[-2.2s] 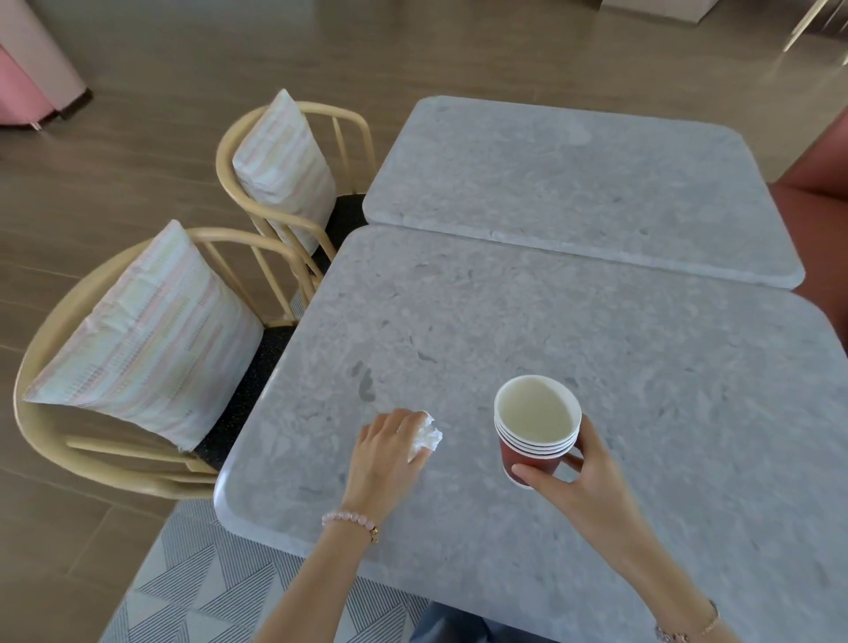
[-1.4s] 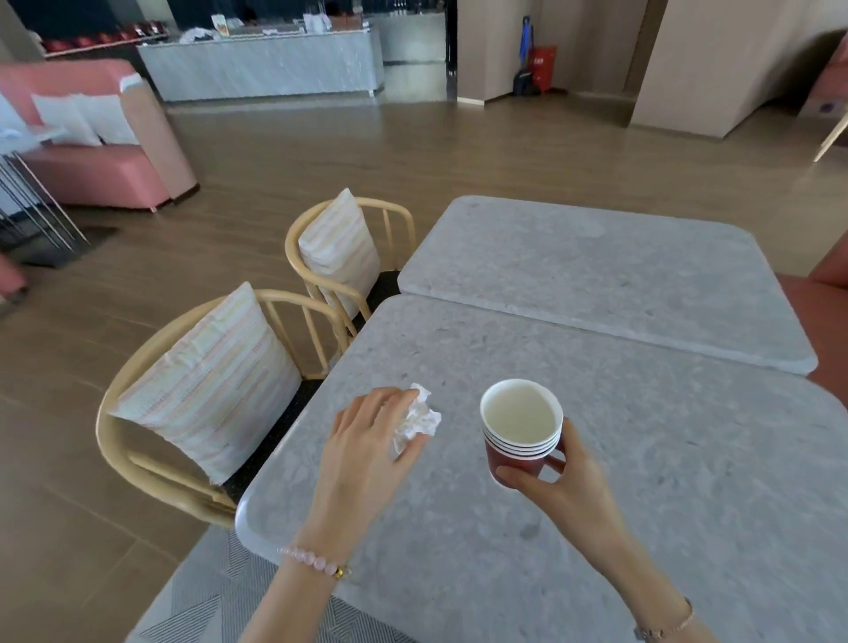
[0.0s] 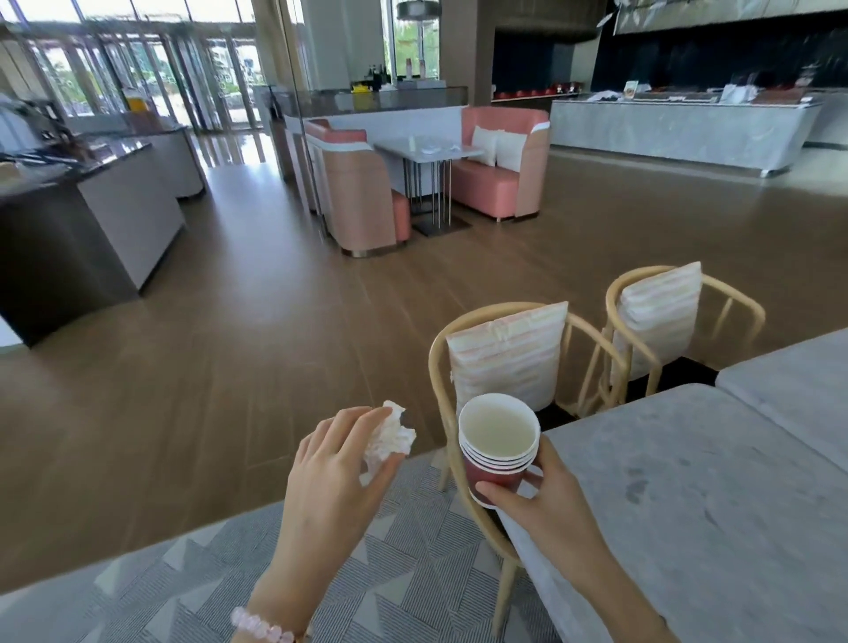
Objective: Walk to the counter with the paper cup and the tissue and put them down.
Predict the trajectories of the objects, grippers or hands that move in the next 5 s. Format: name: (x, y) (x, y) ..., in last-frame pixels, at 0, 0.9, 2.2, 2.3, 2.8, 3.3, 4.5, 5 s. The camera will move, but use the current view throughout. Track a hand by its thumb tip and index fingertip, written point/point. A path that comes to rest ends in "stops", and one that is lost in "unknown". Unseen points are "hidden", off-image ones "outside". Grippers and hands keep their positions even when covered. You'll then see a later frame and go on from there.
stack of red paper cups: (498, 448) (306, 323) (232, 211) (230, 205) (225, 179) (224, 162) (229, 141) (226, 132)
crumpled white tissue: (390, 436) (231, 336) (193, 205) (193, 199) (195, 174) (197, 156) (209, 139) (209, 131)
left hand: (400, 450)/(388, 412) (239, 340)/(230, 322) (197, 208)/(192, 199) (197, 201)/(192, 193) (197, 179)/(193, 169) (198, 157)/(197, 154) (211, 141)/(208, 136) (210, 132)/(209, 128)
right hand: (475, 489)/(499, 425) (296, 349)/(304, 317) (225, 221)/(233, 207) (223, 215)/(231, 201) (220, 188)/(225, 175) (219, 170)/(225, 160) (226, 146)/(229, 138) (223, 137)/(226, 130)

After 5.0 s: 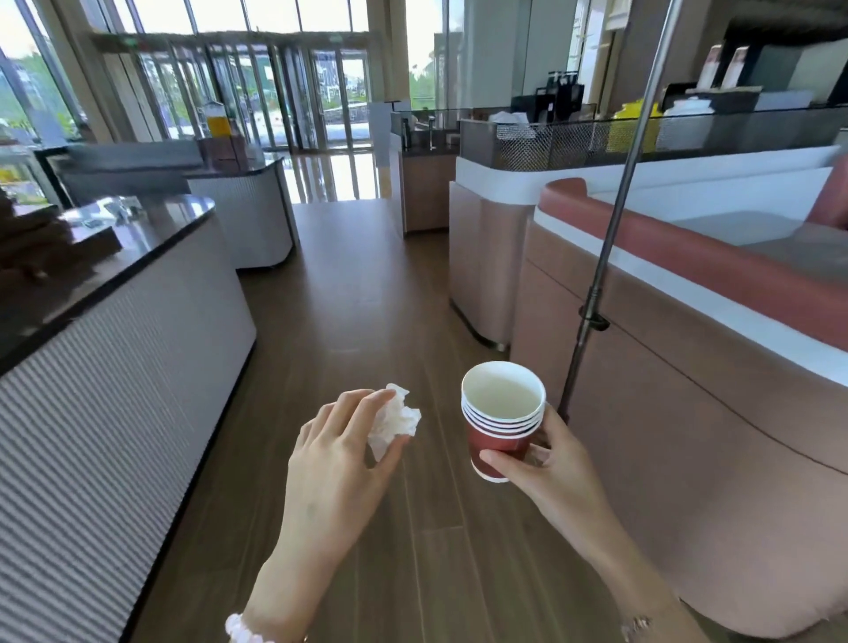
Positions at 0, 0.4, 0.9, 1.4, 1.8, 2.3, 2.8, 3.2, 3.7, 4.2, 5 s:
stack of red paper cups: (502, 419) (449, 288) (423, 226) (393, 191) (392, 183) (398, 167) (398, 156) (403, 153) (418, 147) (446, 143) (495, 142)
crumpled white tissue: (394, 420) (389, 291) (384, 228) (362, 194) (368, 185) (378, 171) (382, 158) (388, 154) (404, 146) (437, 141) (495, 139)
left hand: (404, 434)/(393, 395) (397, 296)/(390, 273) (387, 227)/(383, 218) (365, 194)/(362, 185) (370, 185)/(368, 178) (380, 171)/(378, 164) (383, 159)/(382, 152) (389, 154)/(388, 149) (405, 145)/(405, 142) (436, 144)/(437, 137) (494, 145)/(496, 137)
right hand: (483, 461)/(501, 401) (438, 309)/(449, 279) (416, 240)/(424, 221) (388, 202)/(393, 188) (388, 192)/(393, 181) (394, 175)/(398, 166) (395, 164)/(399, 156) (400, 159)/(404, 152) (414, 153)/(418, 146) (441, 147)/(447, 141) (491, 147)/(497, 140)

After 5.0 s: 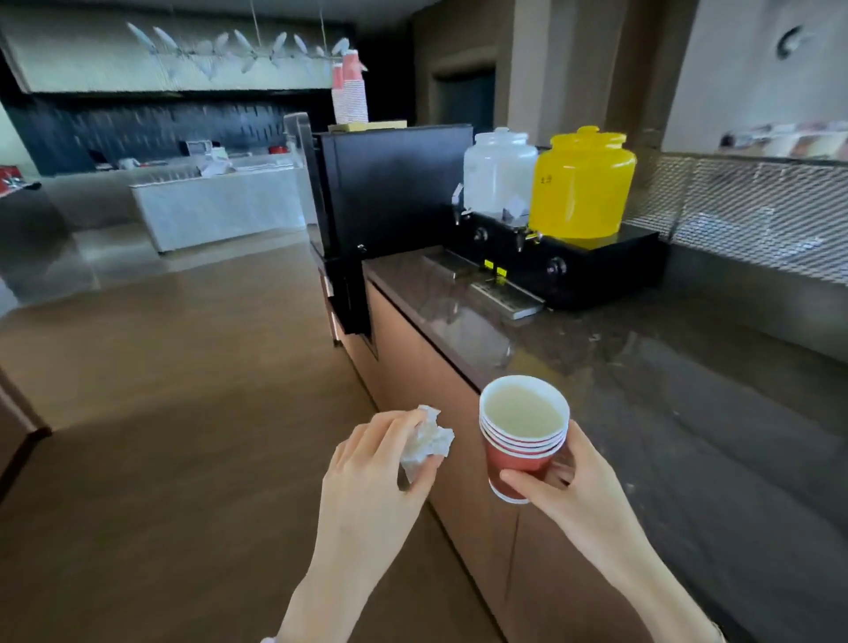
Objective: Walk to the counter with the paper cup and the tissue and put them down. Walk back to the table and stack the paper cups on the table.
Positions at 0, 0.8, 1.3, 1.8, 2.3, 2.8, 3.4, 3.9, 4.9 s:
stack of red paper cups: (522, 436) (767, 472) (801, 515) (799, 509) (802, 522) (806, 527) (805, 529) (796, 525) (796, 525)
crumpled white tissue: (427, 440) (647, 392) (654, 419) (652, 421) (649, 424) (655, 443) (652, 451) stops
left hand: (433, 467)/(426, 421) (646, 408)/(659, 380) (652, 436)/(666, 409) (646, 439)/(662, 412) (644, 441)/(660, 416) (651, 457)/(664, 435) (648, 472)/(663, 430) (667, 423)/(673, 403) (699, 364)/(713, 341)
right hand: (501, 484)/(520, 421) (700, 461)/(776, 435) (726, 490)/(813, 479) (737, 490)/(811, 482) (734, 500)/(817, 495) (738, 508)/(822, 500) (739, 508)/(823, 510) (794, 520)/outside (825, 419)/outside

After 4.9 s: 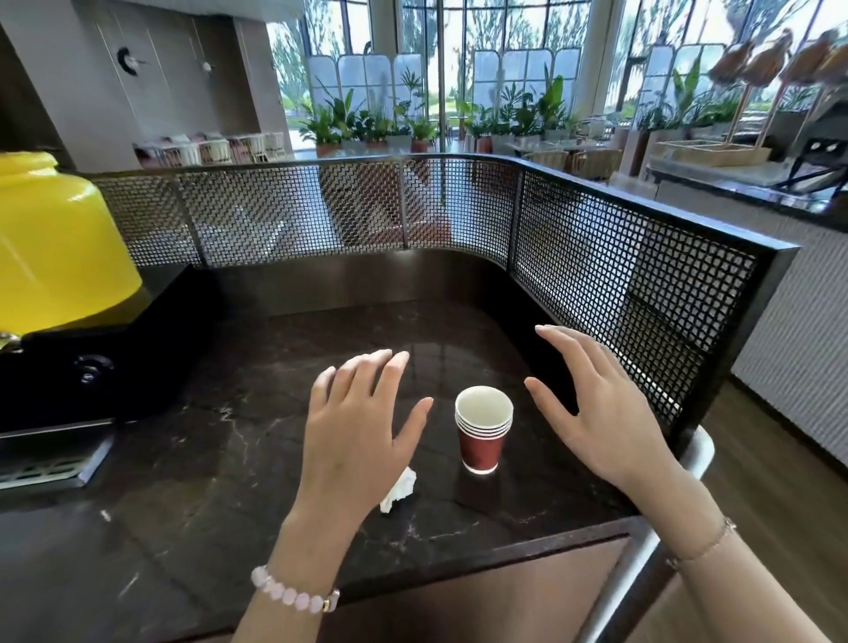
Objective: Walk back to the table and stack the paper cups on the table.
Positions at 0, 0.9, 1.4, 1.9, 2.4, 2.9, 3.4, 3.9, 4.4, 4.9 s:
left hand: (420, 396)/(396, 362) (642, 459)/(602, 396) outside outside outside (786, 245)/(756, 241) (688, 207)/(670, 206) (610, 172)/(600, 172) (574, 160)/(567, 160) (548, 151)/(543, 150)
right hand: (529, 379)/(538, 330) (764, 469)/(766, 396) outside outside outside (846, 238)/(836, 229) (730, 200)/(723, 195) (638, 167)/(637, 164) (596, 154)/(596, 150) (565, 150)/(566, 147)

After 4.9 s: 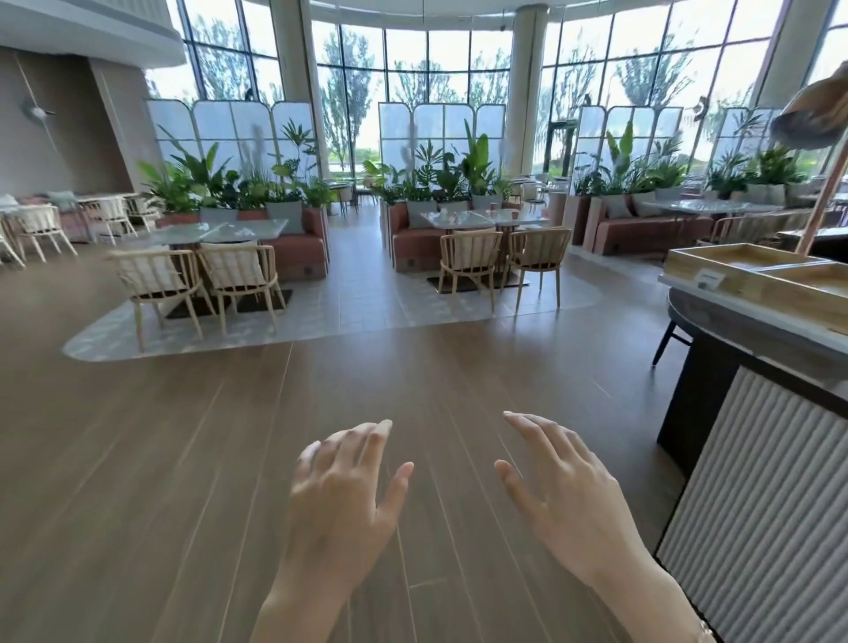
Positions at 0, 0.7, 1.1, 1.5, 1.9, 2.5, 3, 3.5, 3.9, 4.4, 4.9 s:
left hand: (404, 464)/(388, 432) (362, 281)/(358, 277) (370, 244)/(365, 242) (368, 233)/(364, 232) (367, 219)/(363, 220) (376, 208)/(372, 209) (375, 205)/(372, 205) (374, 199)/(372, 199) (377, 195)/(375, 195) (381, 194)/(379, 195) (388, 189)/(388, 190)
right hand: (501, 465)/(505, 421) (396, 280)/(403, 270) (395, 239)/(399, 233) (387, 229)/(390, 224) (383, 217)/(386, 215) (389, 205)/(391, 203) (386, 202)/(388, 201) (383, 197)/(386, 196) (386, 194)/(388, 193) (390, 193)/(392, 192) (395, 188)/(398, 188)

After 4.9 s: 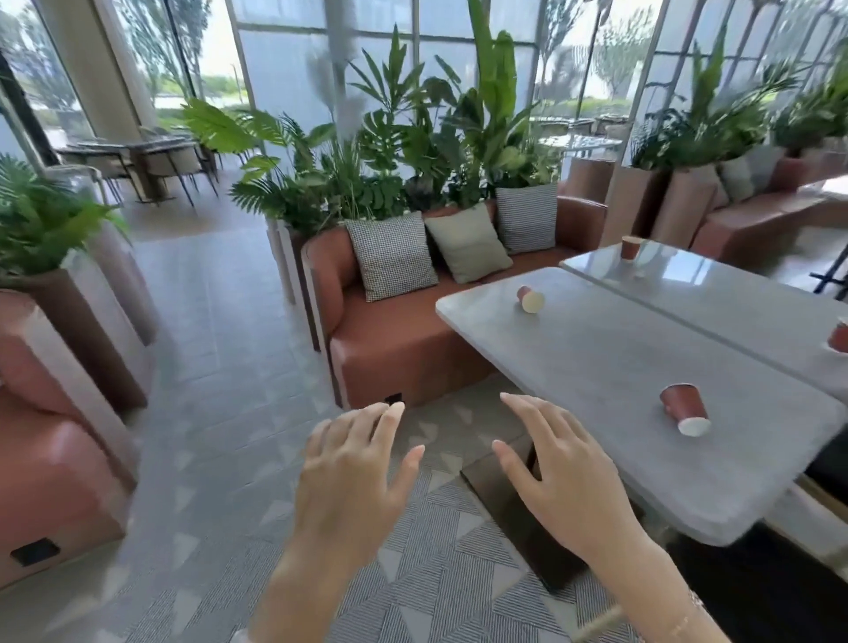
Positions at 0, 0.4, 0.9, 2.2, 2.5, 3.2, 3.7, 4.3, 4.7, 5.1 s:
single red paper cup: (685, 408) (685, 408) (685, 408) (685, 408) (685, 408) (685, 408) (685, 408) (683, 403) (676, 371) (639, 314)
left hand: (415, 447)/(397, 415) (418, 336)/(408, 323) (453, 271)/(448, 267) (545, 263)/(548, 263) (577, 273)/(580, 274) (604, 298)/(609, 300) (612, 319)/(617, 321) (610, 316)/(615, 320) (608, 306)/(613, 309) (590, 288)/(595, 289)
right hand: (497, 443)/(501, 400) (471, 331)/(481, 315) (491, 269)/(504, 265) (567, 269)/(585, 267) (599, 283)/(617, 282) (627, 308)/(649, 311) (654, 382)/(704, 376) (666, 404)/(708, 397) (654, 372)/(698, 368) (619, 317)/(655, 311)

